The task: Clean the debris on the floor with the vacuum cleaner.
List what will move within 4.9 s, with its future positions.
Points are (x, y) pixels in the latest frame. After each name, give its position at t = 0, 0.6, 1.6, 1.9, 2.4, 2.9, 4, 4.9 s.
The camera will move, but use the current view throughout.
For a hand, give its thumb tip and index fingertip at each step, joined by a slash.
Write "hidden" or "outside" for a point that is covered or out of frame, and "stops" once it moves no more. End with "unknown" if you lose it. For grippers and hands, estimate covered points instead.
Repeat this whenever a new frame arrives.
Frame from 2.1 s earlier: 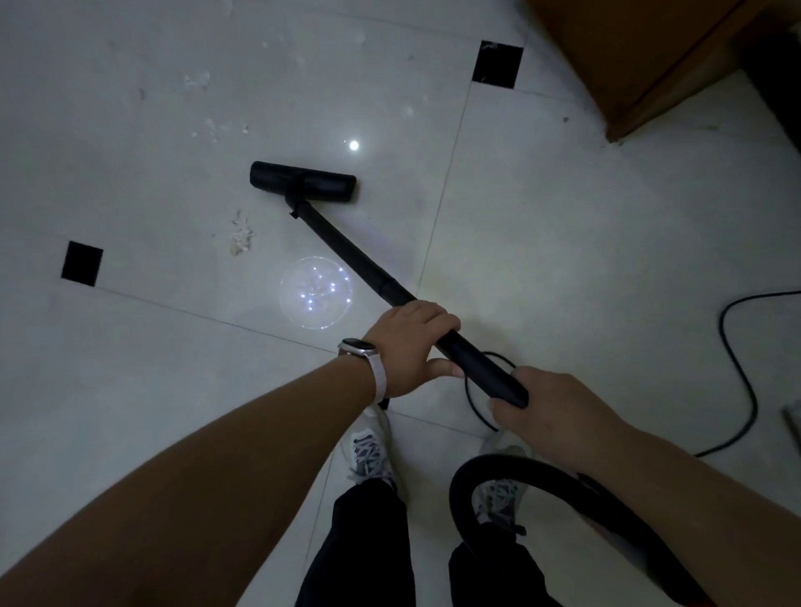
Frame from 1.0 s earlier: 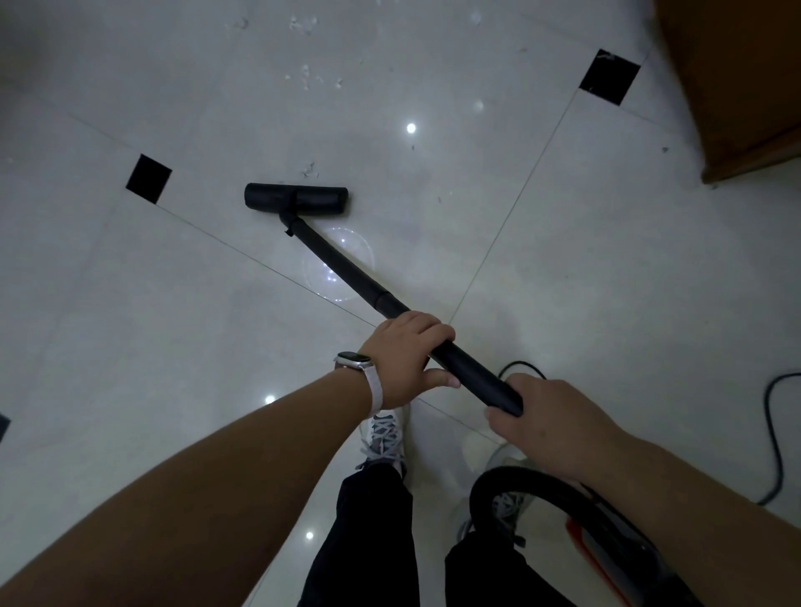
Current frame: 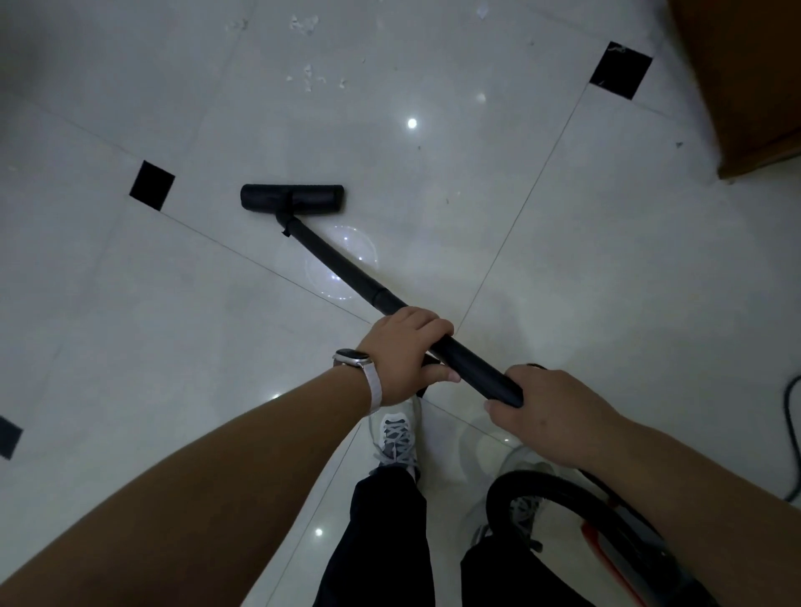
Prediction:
black vacuum cleaner wand with floor nozzle: (377, 295) (494, 329) (559, 290) (478, 256) (356, 190) (352, 175) (426, 101) (362, 34)
left hand: (459, 373)/(447, 332) (562, 425)/(562, 380) (604, 392)/(607, 347) (533, 352)/(534, 309) (419, 265)/(421, 228) (422, 247)/(425, 211) (486, 176)/(481, 152) (420, 108)/(423, 84)
right hand: (484, 399)/(509, 408) (615, 478)/(638, 491) (662, 446)/(691, 469) (580, 395)/(596, 409) (452, 306)/(457, 291) (454, 283)/(461, 272) (549, 211)/(561, 218) (465, 135)/(478, 139)

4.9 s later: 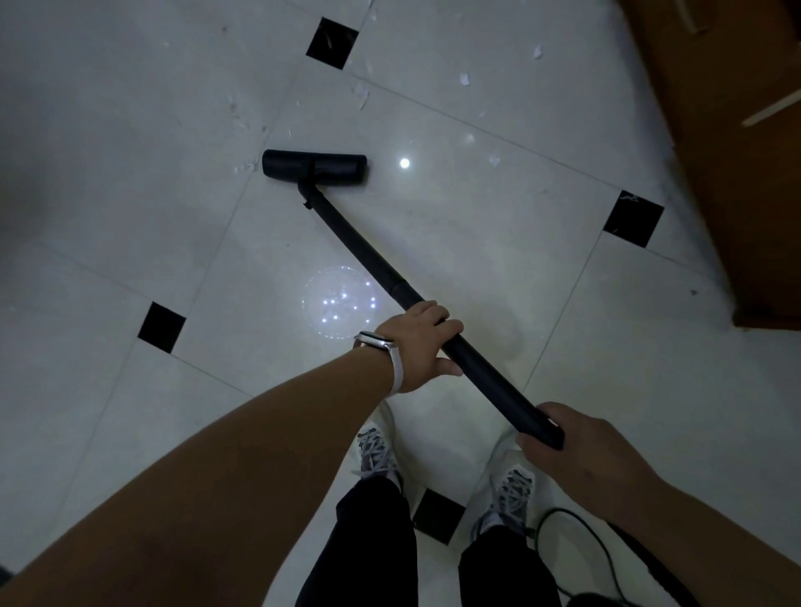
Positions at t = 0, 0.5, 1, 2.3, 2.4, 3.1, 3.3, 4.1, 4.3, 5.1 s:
black vacuum cleaner wand with floor nozzle: (399, 290) (330, 271) (323, 257) (521, 347) (542, 356) (668, 361) (692, 369) (725, 452) (717, 455) (636, 313)
left hand: (461, 363)/(458, 320) (396, 333)/(393, 296) (384, 321)/(385, 282) (579, 427)/(569, 384) (597, 440)/(586, 395) (686, 465)/(686, 418) (705, 477)/(707, 431) (719, 569)/(723, 527) (716, 573)/(716, 527) (661, 406)/(656, 365)
right hand: (517, 436)/(531, 441) (445, 392)/(460, 397) (429, 374)/(444, 380) (664, 517)/(672, 524) (685, 535)/(688, 540) (759, 583)/(763, 587) (771, 597)/(780, 603) outside outside (727, 501)/(735, 516)

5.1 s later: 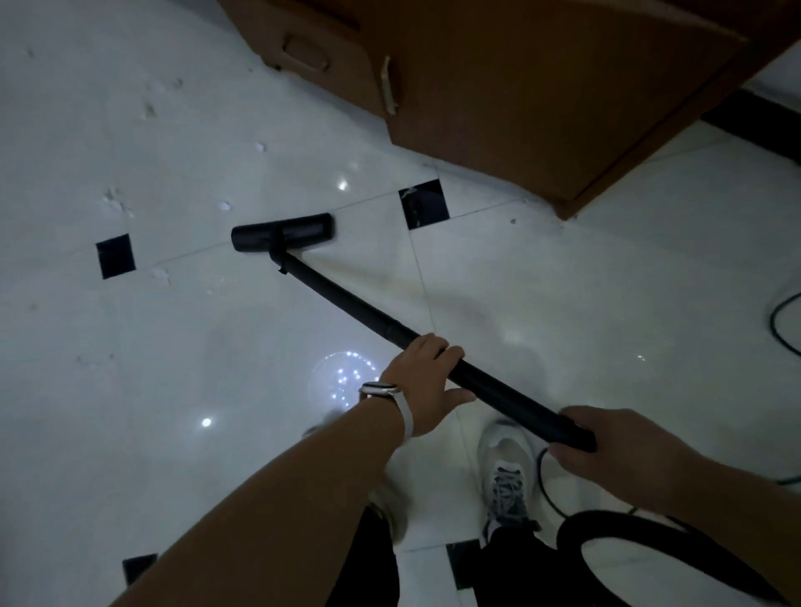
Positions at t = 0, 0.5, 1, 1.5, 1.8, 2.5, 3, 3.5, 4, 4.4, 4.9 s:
black vacuum cleaner wand with floor nozzle: (397, 333) (294, 306) (239, 281) (258, 248) (274, 216) (273, 150) (226, 205) (191, 249) (201, 280) (211, 300) (249, 316)
left hand: (474, 388)/(460, 348) (366, 361)/(361, 325) (310, 337)/(310, 300) (325, 304)/(326, 268) (341, 268)/(341, 234) (341, 198)/(341, 170) (300, 238)/(296, 215) (272, 270)/(264, 249) (293, 298)/(283, 277) (299, 316)/(290, 293) (353, 339)/(337, 314)
right hand: (551, 448)/(569, 453) (412, 416)/(424, 420) (336, 387)/(351, 394) (355, 348)/(361, 349) (378, 305)/(393, 309) (375, 229)/(394, 236) (343, 259)/(358, 260) (314, 286)/(318, 283) (285, 280)/(355, 302) (316, 319)/(368, 323) (368, 346)/(389, 338)

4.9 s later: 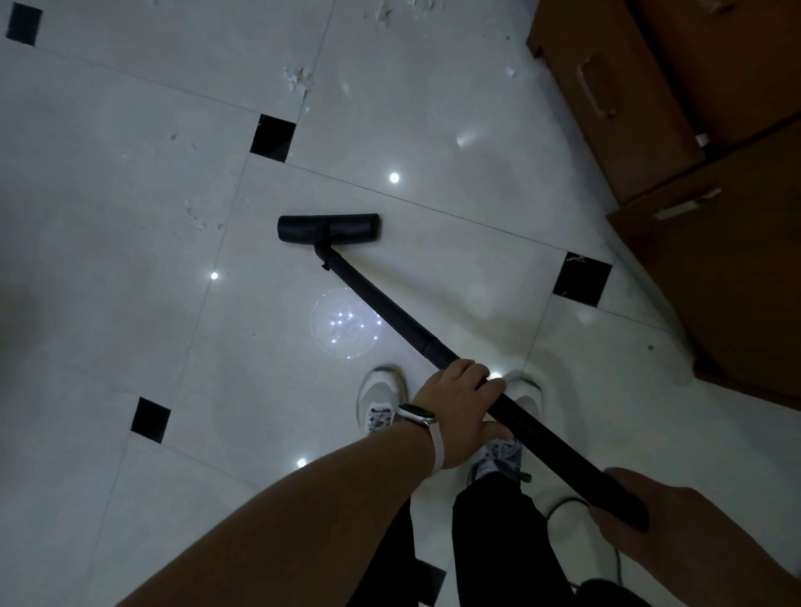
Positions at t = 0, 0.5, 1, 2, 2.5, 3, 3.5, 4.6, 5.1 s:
black vacuum cleaner wand with floor nozzle: (431, 348) (432, 321) (369, 275) (220, 297) (176, 277) (125, 294) (138, 288) (350, 196) (439, 175)
left hand: (510, 429)/(498, 386) (503, 395)/(491, 353) (437, 331)/(430, 298) (291, 337)/(288, 302) (247, 314)/(246, 283) (201, 321)/(199, 292) (216, 313)/(211, 284) (420, 259)/(417, 227) (502, 259)/(497, 225)
right hand: (584, 513)/(590, 499) (577, 475)/(588, 483) (500, 393)/(508, 394) (320, 378)/(341, 378) (269, 348)/(289, 349) (216, 344)/(237, 340) (236, 334)/(256, 331) (472, 315)/(484, 315) (577, 292)/(581, 316)

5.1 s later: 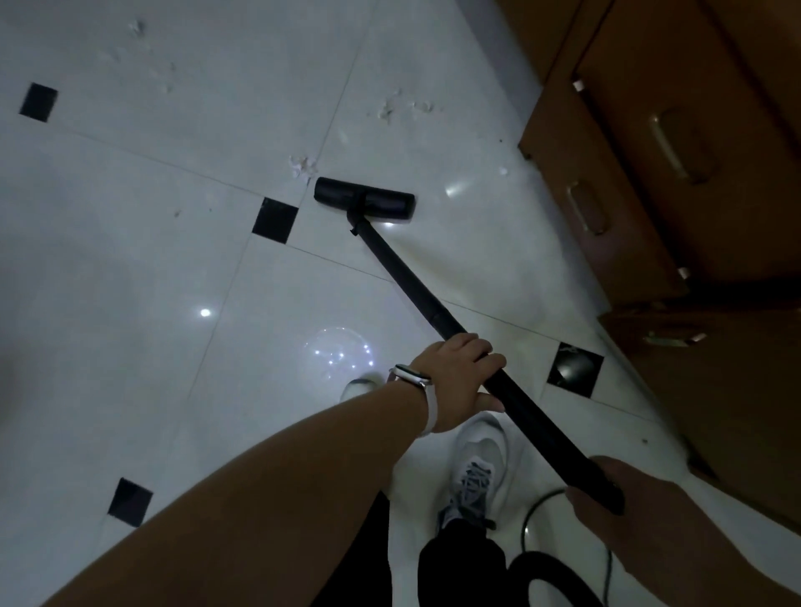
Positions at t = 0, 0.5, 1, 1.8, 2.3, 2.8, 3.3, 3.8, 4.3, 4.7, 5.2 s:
black vacuum cleaner wand with floor nozzle: (442, 320) (522, 290) (547, 281) (512, 202) (448, 166) (430, 197) (465, 233) (533, 226) (475, 234) (396, 253) (362, 258)
left hand: (502, 400)/(496, 359) (555, 387)/(563, 341) (573, 374)/(581, 333) (537, 285)/(546, 253) (481, 245)/(489, 217) (470, 274)/(473, 243) (501, 313)/(505, 277) (555, 315)/(565, 277) (513, 319)/(517, 281) (452, 324)/(449, 288) (416, 326)/(415, 290)
right hand: (581, 493)/(583, 496) (613, 478)/(625, 497) (621, 476)/(631, 488) (573, 359)/(586, 376) (521, 305)/(529, 317) (515, 331)/(529, 347) (555, 376)/(573, 395) (596, 393)/(619, 415) (568, 389)/(582, 408) (508, 385)/(528, 399) (458, 379)/(475, 393)

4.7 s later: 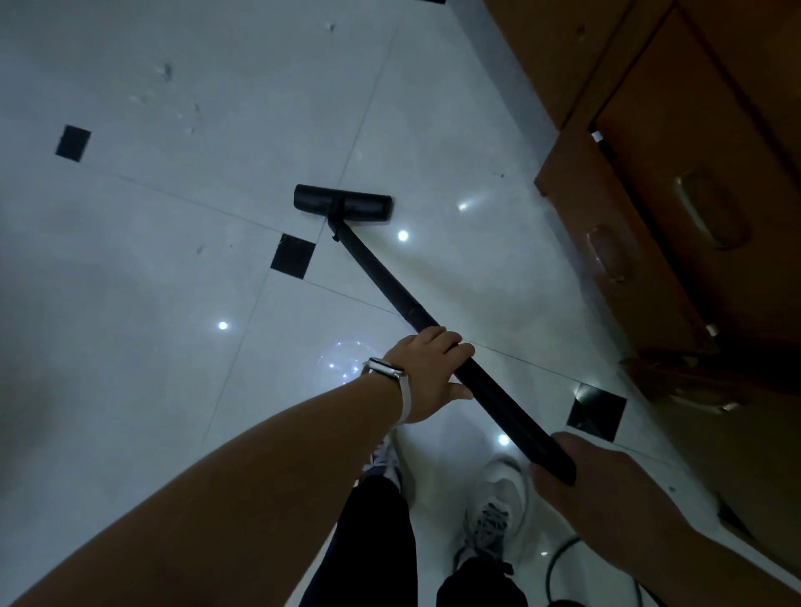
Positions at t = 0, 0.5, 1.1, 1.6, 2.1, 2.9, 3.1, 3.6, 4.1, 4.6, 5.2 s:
black vacuum cleaner wand with floor nozzle: (417, 315) (382, 319) (306, 298) (238, 319) (177, 315) (148, 245) (160, 213) (179, 128) (163, 106) (136, 93) (90, 102)
left hand: (473, 387)/(469, 346) (435, 387)/(435, 347) (364, 354)/(365, 320) (301, 362)/(304, 326) (242, 345)/(243, 314) (213, 269)/(213, 242) (224, 239)/(226, 213) (240, 164)/(241, 140) (221, 145)/(223, 122) (193, 134)/(199, 112) (148, 136)/(151, 115)
right hand: (532, 466)/(553, 483) (480, 458)/(497, 474) (397, 412)/(417, 423) (332, 408)/(349, 414) (264, 377)/(281, 377) (228, 284)/(244, 284) (235, 250)/(243, 249) (254, 166)/(266, 172) (224, 141)/(237, 145) (188, 126)/(197, 127) (141, 131)/(153, 130)

